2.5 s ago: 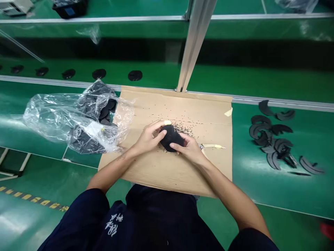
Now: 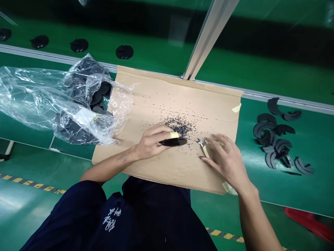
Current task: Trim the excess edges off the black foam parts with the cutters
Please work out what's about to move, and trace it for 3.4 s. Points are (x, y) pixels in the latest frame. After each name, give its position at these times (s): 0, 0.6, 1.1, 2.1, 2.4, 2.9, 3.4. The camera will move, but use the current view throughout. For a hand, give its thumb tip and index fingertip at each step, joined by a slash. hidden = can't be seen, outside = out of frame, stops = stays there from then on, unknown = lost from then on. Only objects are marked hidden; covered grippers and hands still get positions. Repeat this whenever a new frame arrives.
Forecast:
round black foam part: (173, 142) (173, 142) (173, 143) (170, 140) (174, 137) (179, 145) (179, 145)
yellow-handled cutters: (206, 148) (217, 152) (196, 149) (198, 146) (185, 148) (197, 149) (198, 148)
right hand: (201, 154)/(205, 136) (210, 152)/(211, 138) (190, 153)/(191, 135) (185, 149)/(188, 138) (183, 146)/(180, 142) (195, 148)/(192, 139) (196, 146)/(191, 137)

